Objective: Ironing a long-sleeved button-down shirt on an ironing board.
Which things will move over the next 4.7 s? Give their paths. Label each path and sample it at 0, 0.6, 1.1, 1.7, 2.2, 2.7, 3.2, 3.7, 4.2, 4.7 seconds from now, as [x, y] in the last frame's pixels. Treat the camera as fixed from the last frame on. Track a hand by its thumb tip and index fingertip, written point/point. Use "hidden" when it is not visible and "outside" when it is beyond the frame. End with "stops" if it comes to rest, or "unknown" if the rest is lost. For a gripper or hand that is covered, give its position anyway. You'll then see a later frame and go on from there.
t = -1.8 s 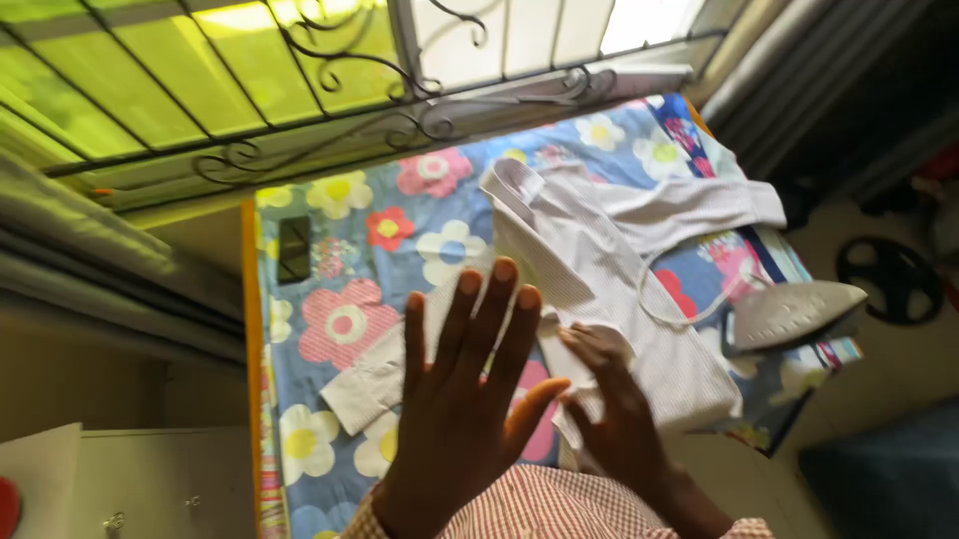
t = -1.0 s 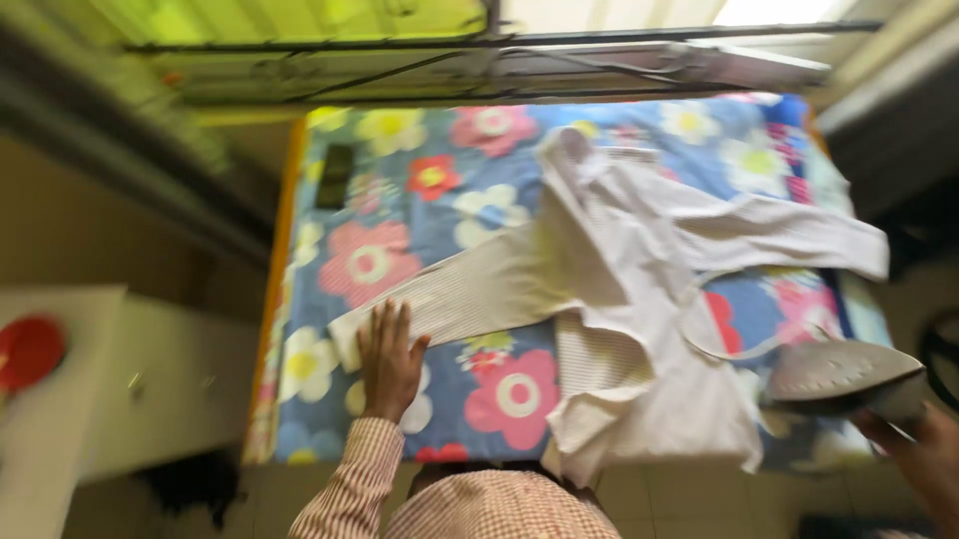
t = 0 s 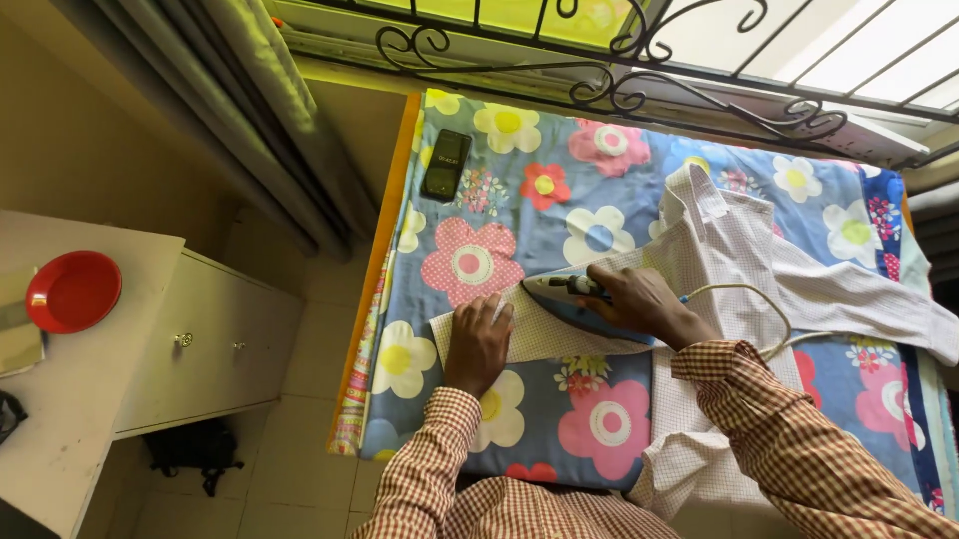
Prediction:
white checked long-sleeved shirt: [722, 307] [722, 307] [727, 308] [721, 316] [709, 322] [719, 340] stops
steam iron: [584, 302] [569, 296] [586, 343] [482, 381] [445, 375] [383, 360] [399, 344] [535, 367] [538, 348] [592, 300]
left hand: [511, 329]/[508, 304] [510, 328]/[507, 304] [445, 329]/[432, 312] [443, 330]/[428, 325] [442, 348]/[415, 323] [379, 359]/[377, 343] [391, 343]/[390, 326] [498, 351]/[497, 310] stops
right hand: [581, 304]/[596, 282] [568, 296]/[581, 275] [575, 323]/[602, 312] [491, 337]/[519, 333] [477, 330]/[507, 329] [421, 335]/[451, 332] [425, 327]/[454, 324] [552, 342]/[582, 354] [552, 330]/[581, 331] [601, 277]/[631, 284]

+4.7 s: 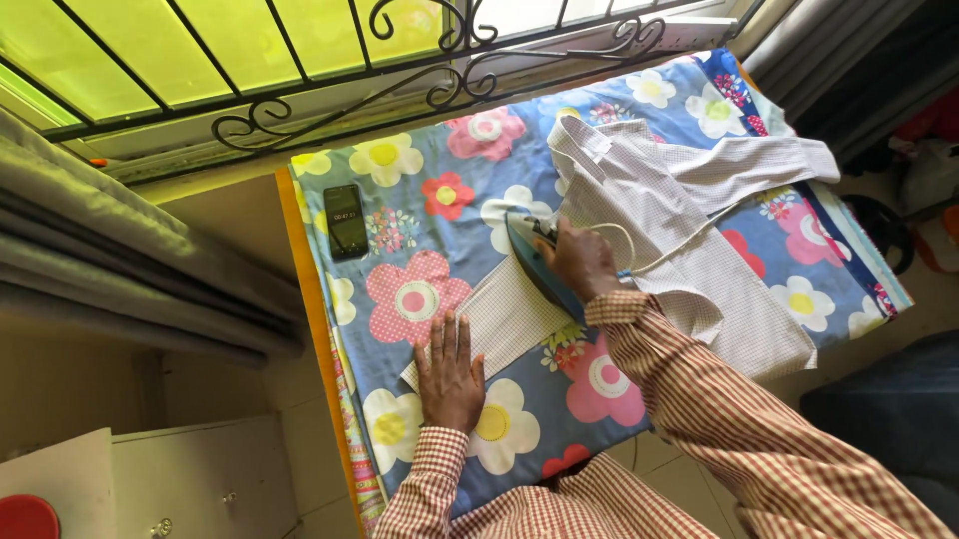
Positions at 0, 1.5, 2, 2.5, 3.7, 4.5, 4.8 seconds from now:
white checked long-sleeved shirt: [659, 240] [659, 240] [659, 240] [659, 240] [659, 240] [632, 250] [653, 261]
steam iron: [542, 264] [554, 326] [650, 309] [922, 229] [839, 272] [848, 262] [848, 262]
left hand: [481, 356]/[460, 316] [484, 353]/[463, 317] [634, 369]/[576, 282] [947, 397]/outside [645, 434]/[606, 363] [427, 375]/[395, 371] [402, 368]/[394, 357]
right hand: [536, 243]/[562, 236] [538, 306]/[560, 295] [657, 314]/[667, 302] [938, 239]/[951, 216] [824, 304]/[826, 295] [758, 346]/[765, 346] [630, 381]/[667, 366]

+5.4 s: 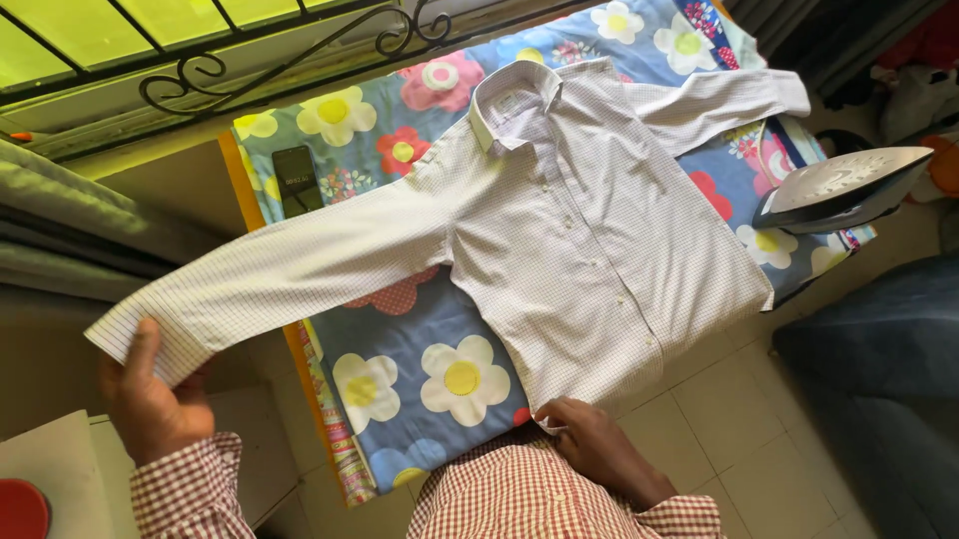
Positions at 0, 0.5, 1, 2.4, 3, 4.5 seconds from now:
white checked long-sleeved shirt: [584, 240] [573, 234] [569, 201] [579, 186] [574, 188] [547, 203]
left hand: [144, 323]/[134, 308] [218, 374]/[205, 372] [313, 305]/[285, 293] [434, 229]/[434, 255] [490, 125]/[491, 87] [509, 88]/[501, 97]
right hand: [563, 431]/[541, 417] [541, 444]/[539, 428] [570, 383]/[558, 369] [531, 239]/[522, 204] [514, 156]/[511, 130] [523, 93]/[514, 101]

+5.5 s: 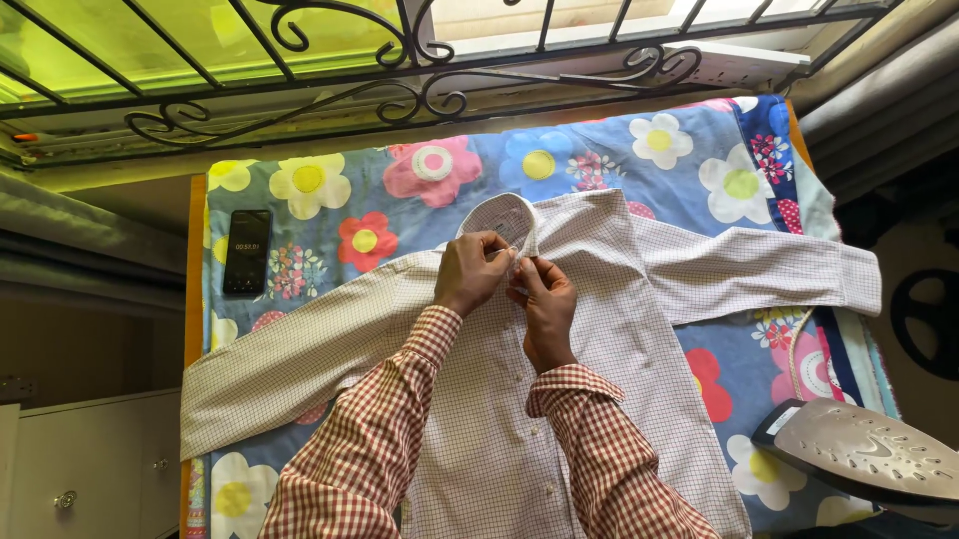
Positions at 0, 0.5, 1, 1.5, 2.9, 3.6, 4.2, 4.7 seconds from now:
left hand: [512, 251]/[505, 256] [512, 258]/[506, 262] [506, 254]/[501, 255] [507, 254]/[502, 256] [490, 248]/[483, 252] [503, 252]/[495, 258] [504, 231]/[499, 212] [494, 276]/[492, 277]
right hand: [527, 262]/[521, 262] [512, 269]/[510, 265] [515, 267]/[517, 262] [523, 268]/[518, 260] [504, 265]/[502, 260] [510, 262]/[508, 261] [496, 285]/[520, 274] [510, 275]/[515, 269]

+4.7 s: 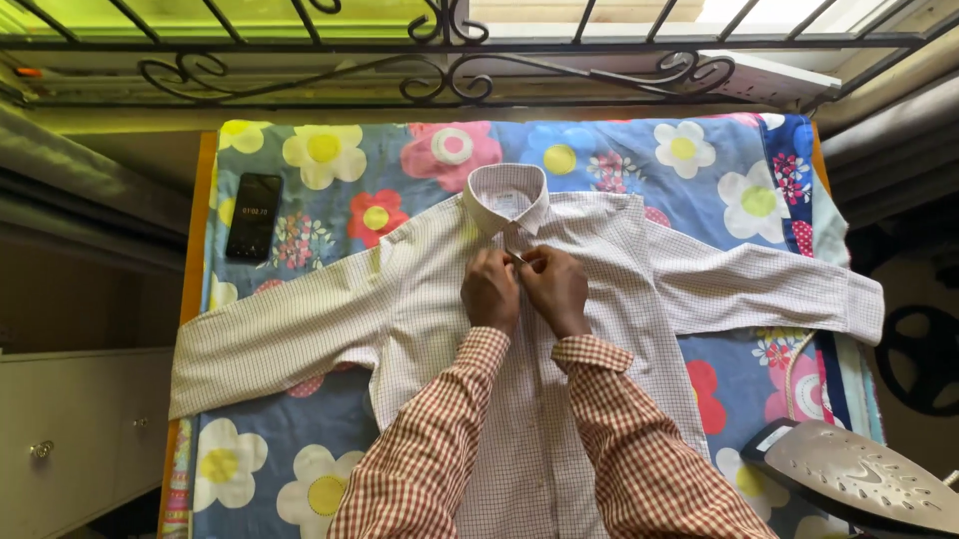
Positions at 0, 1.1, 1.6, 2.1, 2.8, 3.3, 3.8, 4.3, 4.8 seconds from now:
white checked long-sleeved shirt: [527, 344] [529, 352] [532, 350] [533, 350] [531, 347] [535, 362] [524, 369] stops
left hand: [508, 262]/[505, 263] [512, 267]/[513, 267] [512, 260]/[505, 260] [514, 265]/[509, 258] [518, 335]/[509, 316] [538, 418]/[532, 398] [506, 320]/[503, 319] stops
right hand: [523, 262]/[529, 257] [526, 271]/[522, 272] [517, 274]/[523, 272] [526, 273]/[520, 274] [534, 368]/[563, 349] [567, 452]/[572, 431] [514, 322]/[530, 320] [520, 323]/[522, 323] [521, 329]/[521, 326]

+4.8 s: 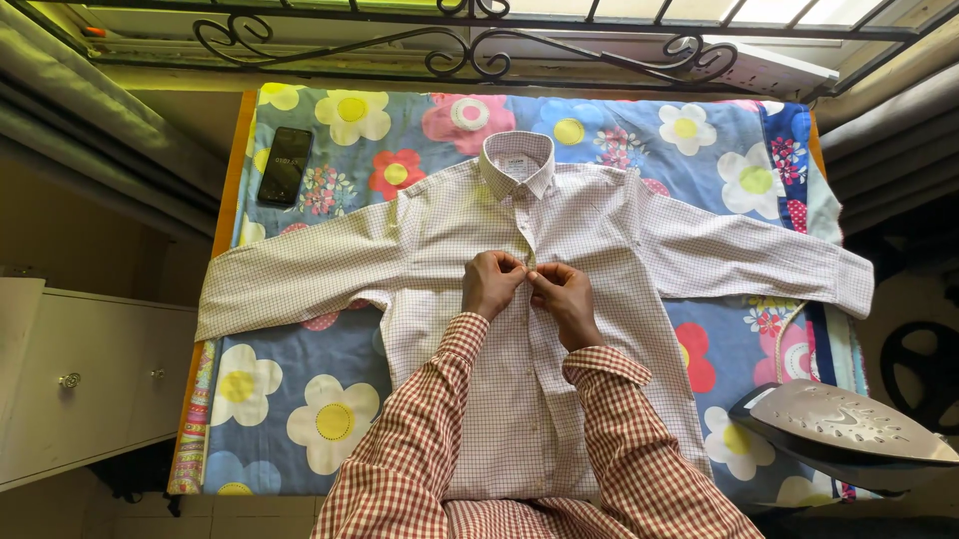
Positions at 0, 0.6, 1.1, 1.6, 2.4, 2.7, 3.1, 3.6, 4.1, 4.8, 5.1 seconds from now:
left hand: [522, 268]/[517, 273] [516, 266]/[515, 268] [514, 261]/[513, 272] [513, 263]/[509, 271] [514, 308]/[512, 305] [519, 319]/[514, 317] [520, 321]/[518, 321] [524, 317]/[525, 317] stops
right hand: [530, 273]/[530, 272] [526, 273]/[527, 272] [521, 273]/[527, 271] [528, 271]/[525, 275] [537, 319]/[546, 310] [530, 321]/[542, 321] [532, 326]/[532, 327] [536, 322]/[538, 319] [537, 324]/[538, 320] [531, 321]/[535, 320] [529, 325]/[535, 323]

